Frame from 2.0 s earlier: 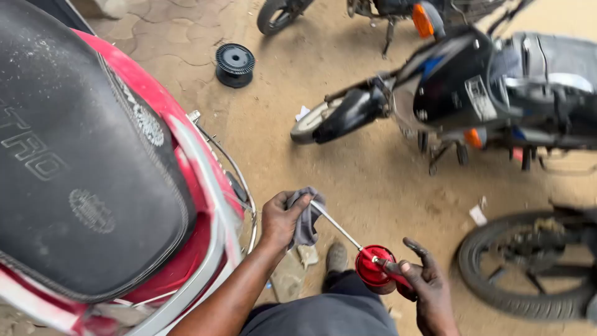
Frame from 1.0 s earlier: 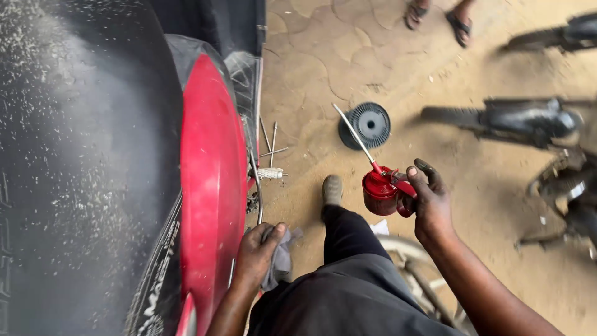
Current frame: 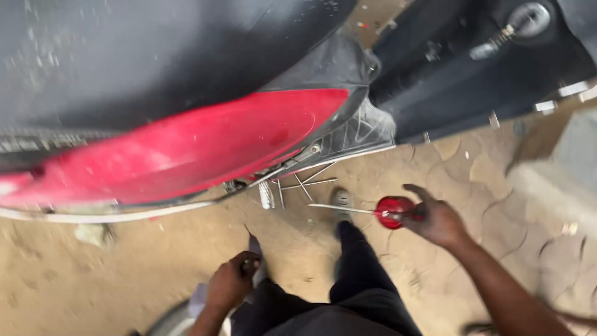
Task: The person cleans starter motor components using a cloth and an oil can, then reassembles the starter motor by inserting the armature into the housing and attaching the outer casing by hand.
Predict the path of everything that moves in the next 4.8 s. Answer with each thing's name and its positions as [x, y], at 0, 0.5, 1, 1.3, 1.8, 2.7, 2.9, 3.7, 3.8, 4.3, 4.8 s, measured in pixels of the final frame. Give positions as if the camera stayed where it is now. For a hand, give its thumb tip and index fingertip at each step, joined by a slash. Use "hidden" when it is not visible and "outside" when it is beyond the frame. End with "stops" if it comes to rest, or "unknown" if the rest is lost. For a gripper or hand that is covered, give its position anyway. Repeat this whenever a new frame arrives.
red oil can: [392, 212] [343, 199] [327, 196] [310, 207] [334, 196] [328, 159] [328, 161] stops
grey cloth: [256, 259] [310, 250] [315, 252] [318, 253] [321, 255] [300, 234] stops
black cylindrical starter motor housing: hidden hidden [300, 173] [300, 173] [300, 173] [300, 173] [300, 173] [302, 184] [302, 185] [322, 222] [317, 231]
left hand: [258, 263]/[257, 257] [305, 269]/[305, 262] [305, 245]/[306, 242] [314, 247]/[316, 243] [311, 243]/[311, 231] [310, 218]/[300, 206] [307, 184]/[287, 183] [305, 186]/[300, 178] [305, 188]/[300, 179] [334, 230]/[318, 207] [324, 227]/[306, 212]
right hand: [400, 218]/[407, 183] [357, 202]/[345, 181] [337, 201]/[320, 181] [319, 211]/[301, 192] [336, 199]/[325, 176] [339, 157]/[340, 148] [343, 163]/[344, 151] [332, 195]/[323, 177] [329, 195]/[319, 184] [359, 173]/[349, 178] [343, 183]/[340, 156]

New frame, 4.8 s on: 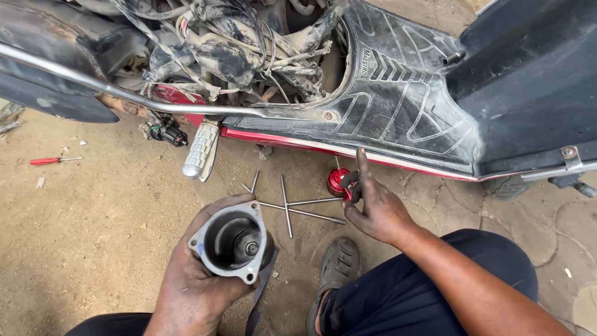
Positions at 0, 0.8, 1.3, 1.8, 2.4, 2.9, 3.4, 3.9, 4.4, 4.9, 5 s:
black cylindrical starter motor housing: [233, 242] [221, 304] [221, 316] [232, 314] [230, 317] [214, 283] [248, 266] [282, 277] [287, 267] [291, 260] [283, 251]
left hand: [252, 242]/[243, 200] [239, 313]/[238, 258] [224, 331]/[249, 276] outside/[259, 283] outside/[251, 274] [239, 305]/[220, 244] [252, 281]/[253, 231] [277, 280]/[293, 237] [293, 293]/[316, 256] [271, 274]/[299, 234] [262, 262]/[288, 224]
right hand: [347, 206]/[365, 147] [227, 189]/[224, 145] [229, 193]/[219, 170] [228, 198]/[223, 161] [229, 202]/[212, 176] [297, 308]/[247, 266] [278, 323]/[277, 286] [293, 318]/[304, 331] [328, 290]/[315, 319] [311, 285]/[275, 272] [310, 289]/[273, 247]

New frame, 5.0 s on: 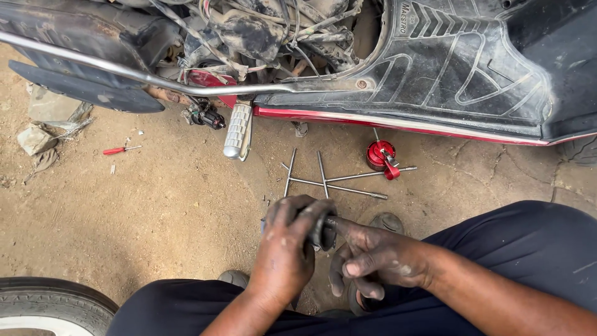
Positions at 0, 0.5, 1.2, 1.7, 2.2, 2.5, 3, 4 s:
black cylindrical starter motor housing: [322, 229] [302, 227] [328, 239] [336, 250] [291, 217] [304, 238] [303, 237] [334, 256]
left hand: [303, 240]/[326, 201] [313, 244]/[303, 200] [328, 265]/[329, 203] [336, 269]/[334, 228] [308, 253]/[301, 197] [328, 275]/[318, 218] [326, 271]/[317, 217] [347, 291]/[337, 226]
right hand: [351, 267]/[313, 225] [363, 275]/[325, 216] [363, 304]/[319, 244] [348, 257]/[317, 253] [396, 255]/[350, 201] [389, 171]/[358, 168] [378, 181]/[375, 171] [389, 190]/[383, 183]

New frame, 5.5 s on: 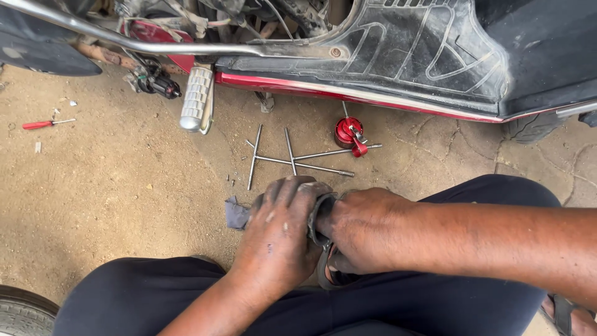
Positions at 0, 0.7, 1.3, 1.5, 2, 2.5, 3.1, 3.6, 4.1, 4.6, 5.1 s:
black cylindrical starter motor housing: [322, 219] [298, 211] [282, 206] [273, 205] [268, 217] [195, 182] [87, 238] outside [40, 270] [43, 244] [30, 253]
left hand: [314, 243]/[319, 185] [328, 259]/[336, 222] [289, 224]/[279, 179] [297, 229]/[275, 173] [302, 250]/[284, 183] [281, 219]/[248, 166] [253, 239]/[223, 192] [228, 270]/[196, 221] [216, 270]/[208, 224] [209, 261]/[205, 218] [208, 263]/[205, 220]
right hand: [336, 270]/[341, 236] [354, 291]/[331, 292] [359, 271]/[304, 198] [385, 257]/[315, 190] [370, 216]/[337, 163] [357, 97]/[361, 61] [264, 142]/[249, 104] [239, 164]/[230, 140] [209, 112]/[211, 91] [201, 107]/[205, 97] [201, 108]/[204, 99]

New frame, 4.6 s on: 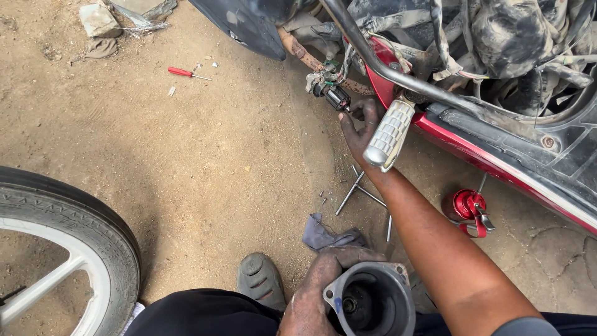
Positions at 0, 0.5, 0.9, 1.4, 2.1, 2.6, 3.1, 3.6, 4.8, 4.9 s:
grey cloth: [328, 237] [328, 237] [328, 237] [328, 237] [328, 237] [328, 248] [493, 241] [450, 284] [450, 180] [427, 189]
black cylindrical starter motor housing: [370, 301] [385, 320] outside outside [397, 235] [395, 244] stops
left hand: [393, 324]/[372, 260] [396, 328]/[373, 263] outside/[379, 268] [431, 315]/[392, 238] [383, 248]/[378, 217] [318, 241]/[312, 227] [420, 198]/[421, 199] [388, 203]/[418, 208] [459, 228]/[452, 186] [447, 213]/[433, 192]
right hand: [341, 116]/[352, 109] [337, 115]/[345, 108] [336, 110]/[345, 106] [376, 212]/[369, 188] [511, 267]/[500, 229] [480, 258]/[460, 219] [451, 225]/[435, 216] [424, 276]/[421, 247] [413, 268]/[411, 233] [413, 278]/[408, 251]

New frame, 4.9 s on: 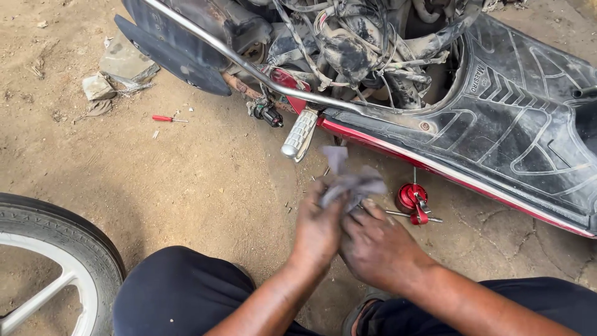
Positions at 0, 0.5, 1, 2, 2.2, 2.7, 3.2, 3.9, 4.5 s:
red oil can: [411, 198] [411, 198] [411, 198] [363, 213] [344, 227] [333, 243] [326, 232] stops
grey cloth: [353, 182] [355, 239] [297, 273] stops
starter motor armature with wired end cap: [271, 115] [271, 115] [271, 115] [260, 151] [259, 150] [266, 151] [267, 146] stops
left hand: [341, 186]/[341, 177] [356, 259]/[338, 240] [266, 137]/[238, 108] [260, 152]/[244, 135] [262, 154]/[241, 135] [268, 158]/[243, 125] stops
right hand: [343, 248]/[336, 227] [352, 244]/[355, 222] [426, 223]/[439, 226] [368, 203]/[372, 215] [361, 205]/[359, 221] [350, 219]/[347, 237] [340, 215]/[338, 233] stops

